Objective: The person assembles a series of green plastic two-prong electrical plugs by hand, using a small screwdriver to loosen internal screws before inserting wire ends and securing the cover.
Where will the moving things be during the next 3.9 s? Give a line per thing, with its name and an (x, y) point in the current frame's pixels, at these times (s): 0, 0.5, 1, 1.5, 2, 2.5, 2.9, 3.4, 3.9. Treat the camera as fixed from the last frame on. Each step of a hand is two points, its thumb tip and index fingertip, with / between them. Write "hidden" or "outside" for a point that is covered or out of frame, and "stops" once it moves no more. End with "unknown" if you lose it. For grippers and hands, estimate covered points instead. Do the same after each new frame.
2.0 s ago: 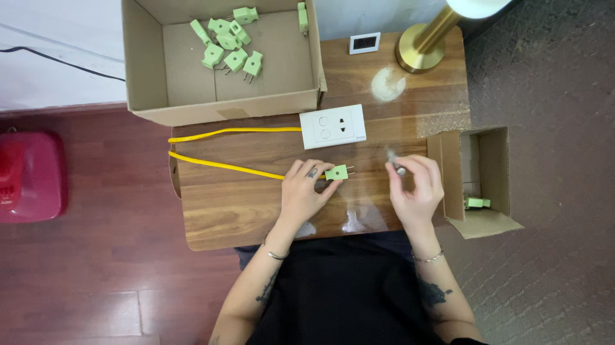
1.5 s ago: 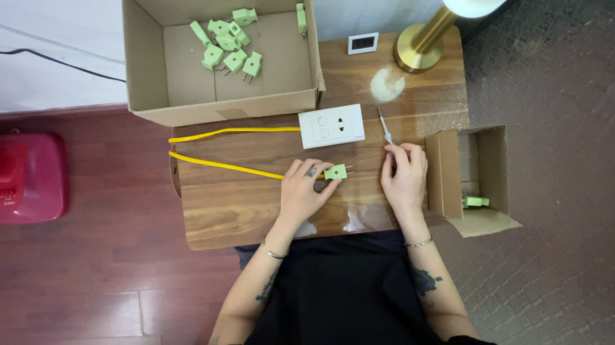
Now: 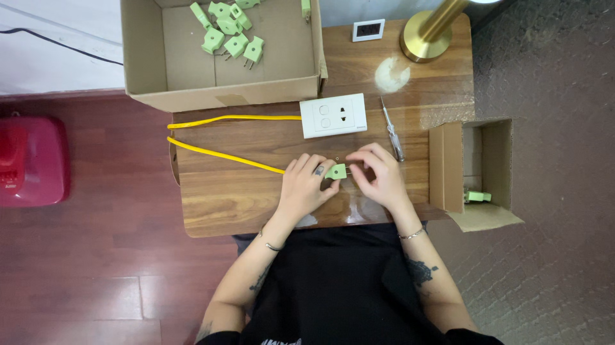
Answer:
green plug cover half: (335, 172) (336, 169) (336, 169) (336, 169) (347, 154) (348, 150) (345, 153) (345, 150) (356, 146)
left hand: (335, 180)/(334, 164) (333, 179)/(334, 159) (319, 176)/(322, 171) stops
right hand: (352, 166)/(348, 159) (341, 176)/(341, 163) (341, 176)/(340, 162) (338, 176)/(339, 160) (348, 162)/(351, 146) (357, 154)/(350, 146) (356, 156)/(345, 151) (356, 154)/(346, 149) (361, 157)/(354, 151)

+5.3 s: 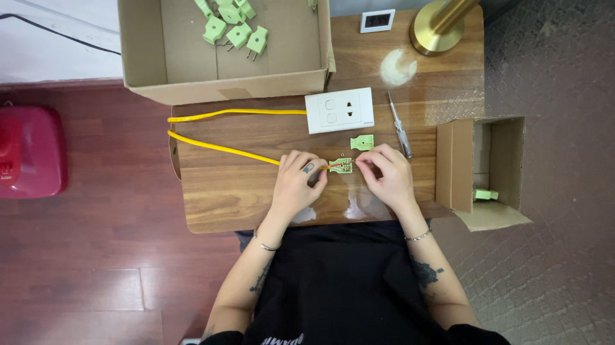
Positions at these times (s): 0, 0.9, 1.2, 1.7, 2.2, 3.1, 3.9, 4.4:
metal plug prong: (355, 169) (355, 169) (352, 168) (352, 168) (364, 157) hidden hidden hidden
left hand: (323, 171)/(326, 167) (323, 171)/(327, 167) (323, 171)/(327, 167) (323, 171)/(327, 167) (323, 171)/(327, 167) (323, 173)/(324, 171) (310, 161)/(315, 159) (332, 145)/(338, 145)
right hand: (358, 161)/(359, 161) (359, 166)/(357, 164) (354, 171)/(356, 168) (356, 169)/(355, 168) (370, 160)/(370, 161) (349, 173)/(349, 158) stops

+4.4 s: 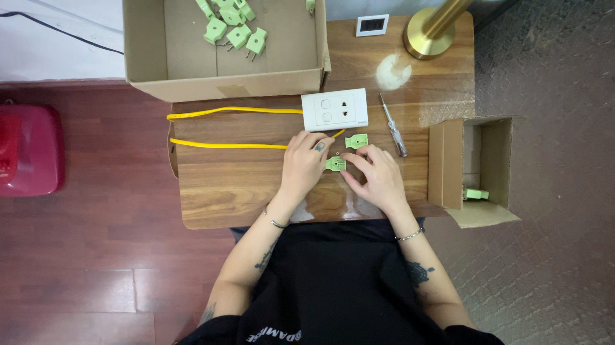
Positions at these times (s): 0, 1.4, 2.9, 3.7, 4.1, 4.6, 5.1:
metal plug prong: (350, 155) (350, 155) hidden (362, 151) stops
metal plug prong: hidden (358, 156) (345, 165) stops
left hand: (326, 143)/(332, 142) (333, 170)/(333, 154) stops
right hand: (343, 171)/(343, 156) (361, 160)/(362, 158) (351, 164)/(350, 164) (372, 154)/(371, 153) (369, 155)/(370, 155) stops

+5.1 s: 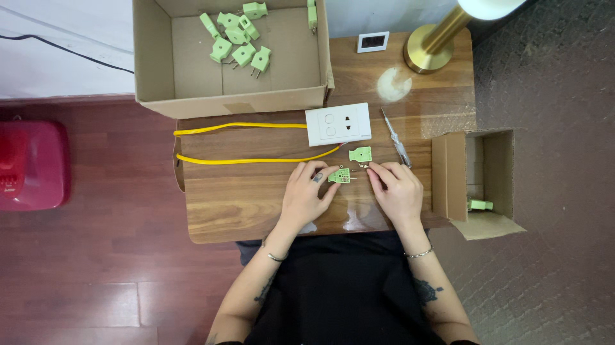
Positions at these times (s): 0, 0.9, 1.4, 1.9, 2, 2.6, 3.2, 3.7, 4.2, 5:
metal plug prong: (364, 167) (352, 171) (351, 171) (351, 171) (350, 171) (353, 171) stops
right hand: (372, 170)/(370, 170) (358, 168)/(357, 169) (355, 171)/(356, 173) (355, 172)/(355, 172) (352, 175)/(353, 173) (365, 166)/(363, 162) (363, 163)/(362, 156) (365, 162)/(363, 159) (369, 162)/(367, 149) (360, 166)/(369, 152)

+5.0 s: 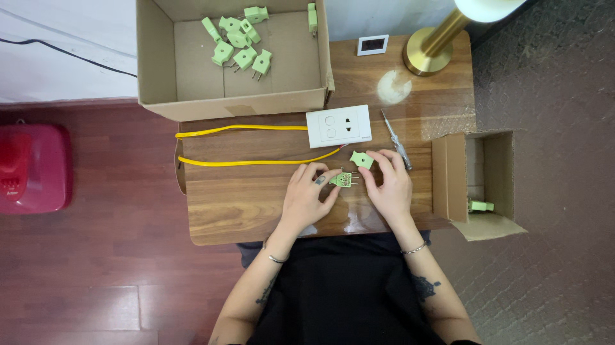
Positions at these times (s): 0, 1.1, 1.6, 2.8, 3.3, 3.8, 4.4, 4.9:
green plug cover half: (361, 160) (341, 179) (341, 179) (342, 180) (339, 182) (341, 182) (341, 178) (341, 177)
tiny metal nut: (342, 168) (342, 168) (342, 168) (342, 168) (342, 168) (333, 171) (322, 175) (322, 175)
left hand: (338, 188)/(340, 172) (335, 189)/(338, 164) (340, 190)/(339, 169) (334, 189)/(337, 189) (334, 192)/(339, 177) (324, 181)/(339, 174) (319, 182)/(320, 173) (321, 181)/(321, 178)
right hand: (361, 168)/(369, 154) (344, 186)/(344, 172) (345, 185)/(344, 172) (346, 188)/(348, 177) (348, 185)/(348, 173) (345, 187)/(346, 172) (346, 182)/(347, 169) (346, 181)/(347, 169)

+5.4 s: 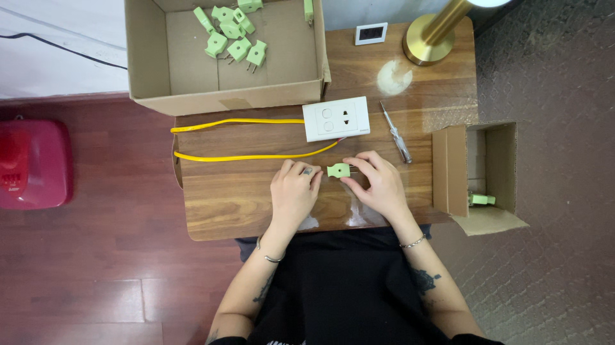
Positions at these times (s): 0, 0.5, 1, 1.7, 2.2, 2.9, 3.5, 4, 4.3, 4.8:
green plug base half: (338, 171) (337, 173) (341, 173) (339, 173) (343, 174) (337, 161) (336, 161) stops
left hand: (319, 174)/(319, 172) (320, 173)/(321, 171) (335, 176)/(335, 174) (334, 182)/(335, 176) (330, 179)/(337, 173) (336, 171)/(336, 161) stops
right hand: (343, 178)/(344, 162) (342, 180)/(343, 164) (343, 180)/(342, 164) (342, 180)/(342, 163) (343, 182)/(344, 166) (353, 167)/(351, 165) (351, 169)/(350, 169) (348, 163)/(347, 165) (340, 161)/(339, 164) (341, 162)/(339, 163)

